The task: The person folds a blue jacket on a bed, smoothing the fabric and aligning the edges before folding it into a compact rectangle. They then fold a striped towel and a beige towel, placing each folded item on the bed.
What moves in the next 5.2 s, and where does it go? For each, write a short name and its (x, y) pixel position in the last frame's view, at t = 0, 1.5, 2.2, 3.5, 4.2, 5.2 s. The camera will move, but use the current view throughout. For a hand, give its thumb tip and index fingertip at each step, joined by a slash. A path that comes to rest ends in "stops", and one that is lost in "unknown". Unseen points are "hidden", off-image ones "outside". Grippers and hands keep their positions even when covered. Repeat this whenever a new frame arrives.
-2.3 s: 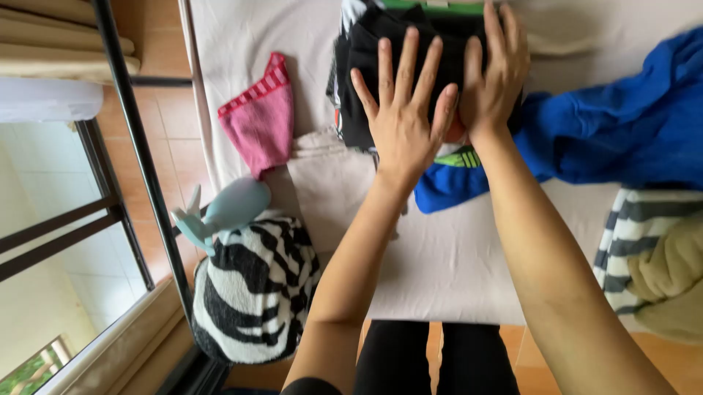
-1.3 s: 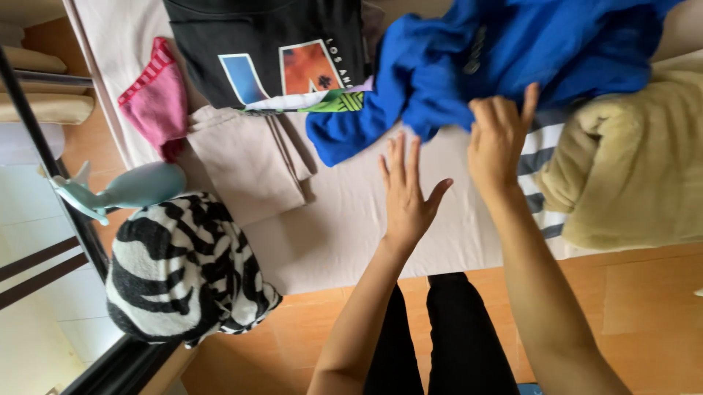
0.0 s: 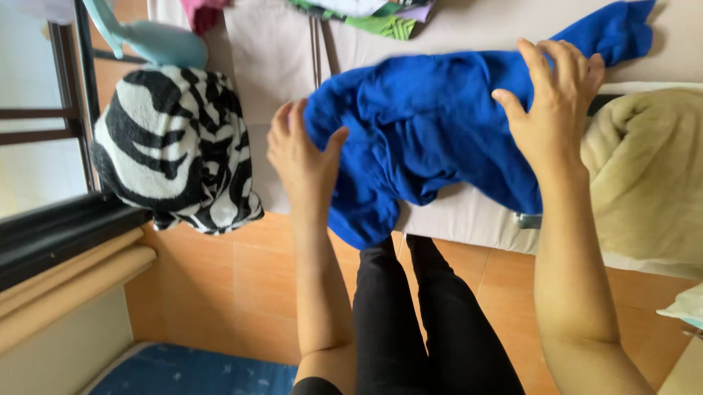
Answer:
blue hooded jacket: (434, 126) (426, 96) (416, 135) (386, 133) (390, 131) (415, 126)
left hand: (341, 138)/(297, 106) (370, 176)/(333, 175) (303, 154)/(326, 146) (218, 185)/(263, 148) (276, 220)/(294, 199) (331, 198)/(332, 175)
right hand: (498, 96)/(521, 52) (430, 177)/(463, 114) (500, 138)/(507, 129) (498, 140)/(472, 123) (445, 183)/(475, 185) (534, 151)/(558, 137)

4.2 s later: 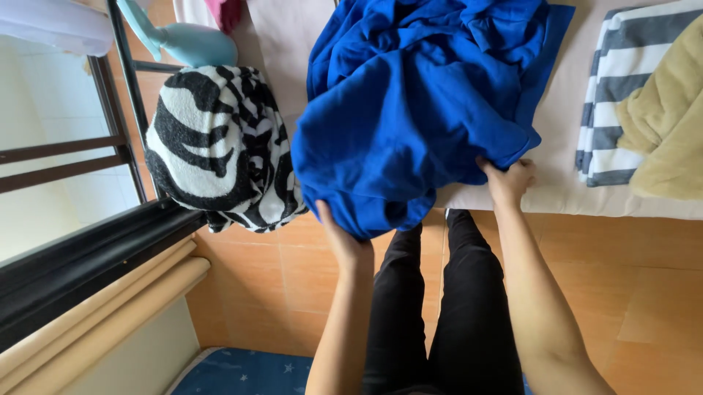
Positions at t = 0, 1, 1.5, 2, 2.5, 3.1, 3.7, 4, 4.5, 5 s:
blue hooded jacket: (423, 104) (454, 86) (449, 94) (432, 91) (433, 94) (442, 96) (441, 100) (440, 106) (441, 111) (436, 113)
left hand: (316, 205)/(331, 186) (370, 174)/(368, 154) (372, 182)/(355, 174) (346, 175)/(346, 132) (364, 182)/(365, 162) (357, 185)/(326, 166) (318, 162)/(347, 154) (332, 170)/(325, 182) (324, 196)/(299, 178) (332, 151)/(315, 144)
right hand: (482, 159)/(515, 159) (584, 103)/(611, 86) (444, 162)/(457, 140) (466, 146)/(478, 140) (491, 155)/(490, 119) (471, 164)/(482, 148) (493, 145)/(486, 141) (534, 159)/(567, 157) (394, 186)/(392, 151) (379, 156)/(394, 132)

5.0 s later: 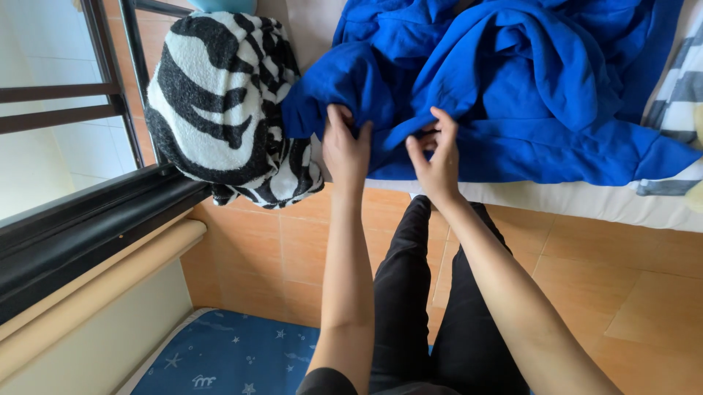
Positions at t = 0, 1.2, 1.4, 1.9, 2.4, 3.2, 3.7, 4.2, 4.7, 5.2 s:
blue hooded jacket: (489, 93) (501, 83) (513, 72) (485, 68) (484, 63) (488, 53) (497, 52) (469, 50) (505, 68) (493, 73)
left hand: (365, 125)/(347, 116) (349, 138)/(339, 128) (381, 132)/(361, 107) (533, 163)/(539, 101) (510, 108)/(510, 74) (565, 83)/(586, 39) (591, 137)/(610, 52) (488, 58)/(495, 39) (570, 154)/(571, 111) (558, 171)/(562, 141)
right hand: (415, 136)/(436, 110) (441, 149)/(437, 119) (528, 144)/(541, 123) (570, 162)/(590, 143) (615, 93)/(629, 86) (677, 85)/outside (612, 79)/(663, 39) (550, 102)/(554, 71) (675, 56)/(635, 33) (597, 133)/(699, 120)

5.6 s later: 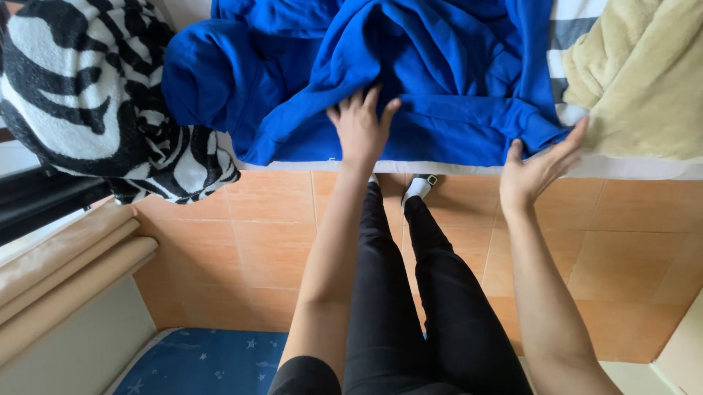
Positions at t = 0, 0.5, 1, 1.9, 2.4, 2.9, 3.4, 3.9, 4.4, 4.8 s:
blue hooded jacket: (373, 77) (375, 72) (373, 47) (380, 45) (392, 38) (390, 40) (378, 35) (380, 31) (376, 30) (364, 34)
left hand: (396, 107)/(374, 82) (423, 104)/(409, 67) (420, 98)/(406, 100) outside (402, 79)/(399, 41) (401, 71)/(392, 34) (398, 100)/(411, 60) (422, 145)/(406, 75) (367, 64)/(358, 33) (360, 62)/(343, 38)
right hand: (518, 143)/(569, 115) (426, 76)/(451, 37) (433, 20)/outside (445, 9)/outside (406, 51)/(419, 18) (410, 64)/(417, 45) (409, 115)/(429, 52) (428, 129)/(434, 57) (504, 42)/(508, 35) (426, 91)/(434, 47)

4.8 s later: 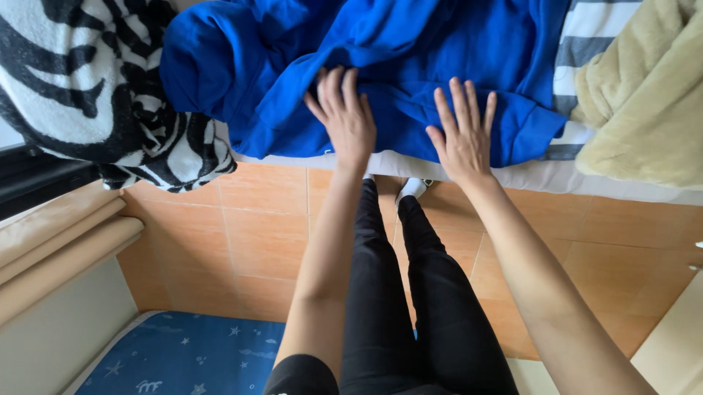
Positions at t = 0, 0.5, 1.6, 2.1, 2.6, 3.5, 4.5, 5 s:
blue hooded jacket: (373, 71) (370, 76) (372, 76) (379, 76) (388, 82) (403, 80) (389, 77) (406, 65)
left hand: (367, 95)/(354, 74) (399, 115)/(385, 88) (461, 107)/(453, 88) (448, 113)/(436, 78) (323, 117)/(296, 79) (303, 144)/(297, 105) (336, 82)/(323, 78) (400, 115)/(383, 83)
right hand: (427, 127)/(438, 91) (494, 125)/(497, 117) (556, 105)/(562, 102) (448, 135)/(456, 99) (404, 80)/(390, 47) (529, 133)/(515, 121) (436, 132)/(434, 122) (420, 157)/(432, 133)

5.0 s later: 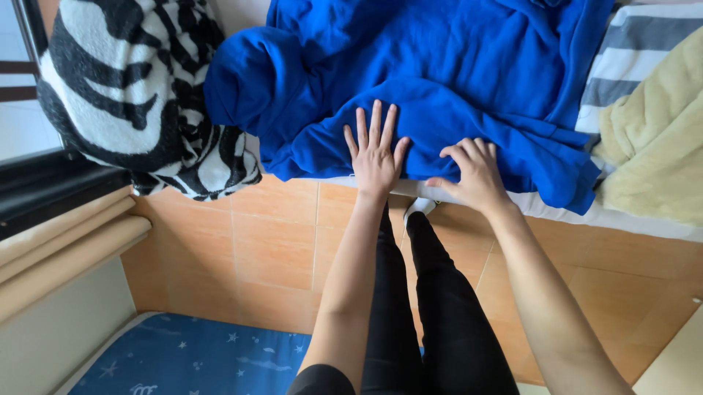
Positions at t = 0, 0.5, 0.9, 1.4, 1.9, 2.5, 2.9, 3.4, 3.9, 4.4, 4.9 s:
blue hooded jacket: (417, 88) (434, 76) (426, 92) (431, 99) (421, 107) (413, 142) (406, 131) (406, 132) (398, 144) (401, 160) (408, 155)
left hand: (409, 136)/(393, 104) (427, 99)/(407, 76) (443, 33)/(447, 8) (450, 33)/(434, 33) (385, 65)/(384, 46) (411, 144)/(397, 106) (391, 128)/(389, 117) (385, 95)/(375, 73) (439, 177)/(423, 91) (405, 168)/(369, 160) (450, 144)/(433, 105)
right hand: (429, 180)/(442, 157) (484, 31)/(479, 13) (475, 36)/outside (479, 31)/(470, 7) (534, 71)/(545, 59) (491, 81)/(483, 54) (478, 39)/(483, 54) (454, 69)/(459, 52) (470, 130)/(452, 116) (512, 172)/(504, 160) (506, 135)/(510, 106)

